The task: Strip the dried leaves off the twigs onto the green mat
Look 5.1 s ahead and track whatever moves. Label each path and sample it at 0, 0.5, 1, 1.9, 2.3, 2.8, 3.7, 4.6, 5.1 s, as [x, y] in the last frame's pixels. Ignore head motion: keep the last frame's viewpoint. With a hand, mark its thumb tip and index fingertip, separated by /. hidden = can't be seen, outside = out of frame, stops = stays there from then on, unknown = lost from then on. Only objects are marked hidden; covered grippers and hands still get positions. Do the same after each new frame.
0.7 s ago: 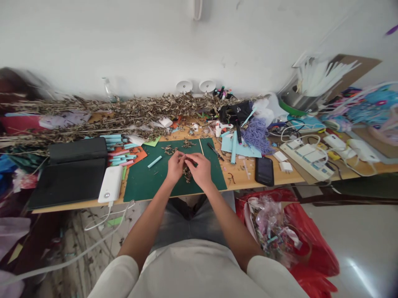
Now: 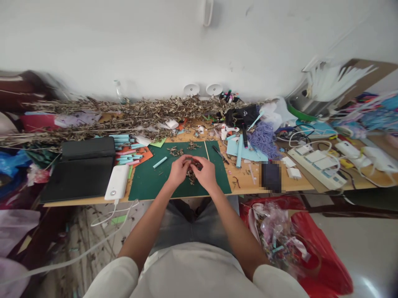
small dried leafy sprig: [193, 147] [193, 147] [193, 147] [194, 141] [192, 142] [191, 145] [194, 151] [193, 156] [194, 155]
left hand: [192, 162]/[193, 159] [191, 167]/[194, 160] [190, 164]/[188, 167] [180, 150]/[183, 149] [190, 139]/[193, 141] [192, 145]/[192, 144] [195, 150]/[194, 149] [193, 156]/[193, 155] [193, 158]/[193, 154]
right hand: [193, 164]/[191, 160] [196, 163]/[194, 163] [202, 161]/[200, 164] [195, 138]/[194, 137] [195, 138]/[196, 138] [193, 148]/[190, 147] [196, 151]/[196, 150] [195, 155]/[194, 154] [194, 154]/[193, 154]

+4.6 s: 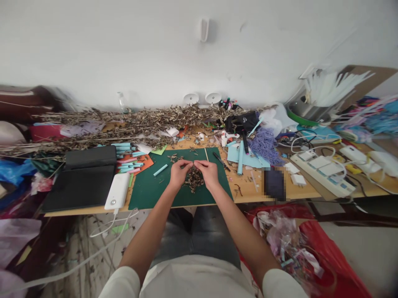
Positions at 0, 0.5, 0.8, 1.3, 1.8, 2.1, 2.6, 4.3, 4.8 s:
pile of dried leaves: [194, 179] [194, 179] [194, 179] [194, 179] [194, 179] [194, 179] [192, 178] [191, 178] [182, 174]
left hand: [193, 164]/[193, 162] [193, 165]/[194, 161] [192, 164]/[195, 160] [193, 166]/[193, 164] [192, 165]/[191, 162] [192, 168]/[193, 166] [186, 170]/[189, 168] unknown
right hand: [195, 162]/[194, 161] [194, 162]/[193, 161] [193, 162]/[192, 161] [193, 166]/[192, 166] [194, 165]/[194, 162] [195, 168]/[192, 168] [196, 170]/[196, 173] [195, 167]/[193, 161] [179, 184]/[180, 161]

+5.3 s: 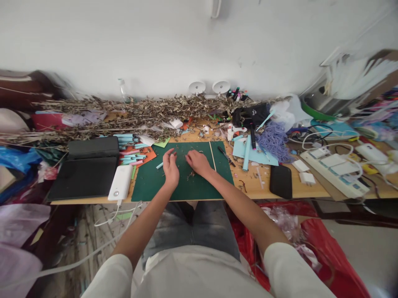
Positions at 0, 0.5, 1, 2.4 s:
right hand: [186, 156]/[188, 158] [186, 152]/[186, 154] [190, 148]/[187, 147] [188, 143]/[189, 131]

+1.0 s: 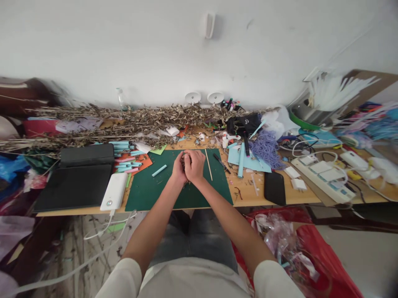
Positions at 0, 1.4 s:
left hand: [184, 153]/[187, 156] [186, 152]/[190, 148]
right hand: [186, 156]/[184, 154] [185, 151]/[185, 139]

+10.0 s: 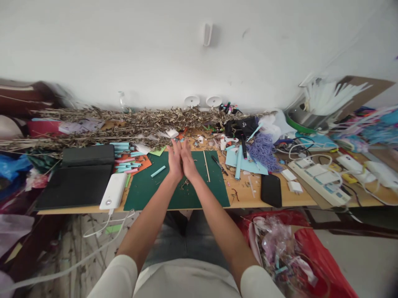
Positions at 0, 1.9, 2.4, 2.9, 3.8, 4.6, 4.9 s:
pile of dried leaves: [181, 161] [184, 168] [185, 168] [187, 170] [189, 172] [195, 165] [192, 170]
right hand: [181, 146]/[184, 134] [185, 156]/[187, 144] [187, 153]/[191, 139] [184, 155]/[189, 143] [191, 162]/[190, 162] [193, 165]/[192, 161] [191, 173]/[191, 164]

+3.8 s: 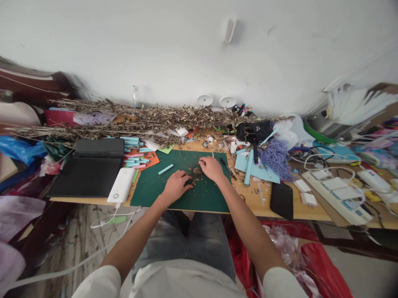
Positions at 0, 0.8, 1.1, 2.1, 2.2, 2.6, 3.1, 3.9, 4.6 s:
pile of dried leaves: [197, 172] [204, 165] [201, 171] [196, 176] stops
left hand: [192, 185]/[192, 179] [191, 172]/[194, 172] [198, 169]/[198, 164] [193, 177]/[192, 173] [194, 177]/[192, 173] [195, 176]/[194, 174] [194, 175]/[193, 173] [197, 175]/[196, 174] [198, 175]/[197, 171]
right hand: [200, 162]/[198, 161] [201, 166]/[201, 161] [200, 173]/[201, 164] [201, 173]/[199, 170] [198, 175]/[196, 171] [199, 176]/[197, 171] [200, 175]/[198, 173] [199, 175]/[197, 175] [199, 174]/[199, 172]

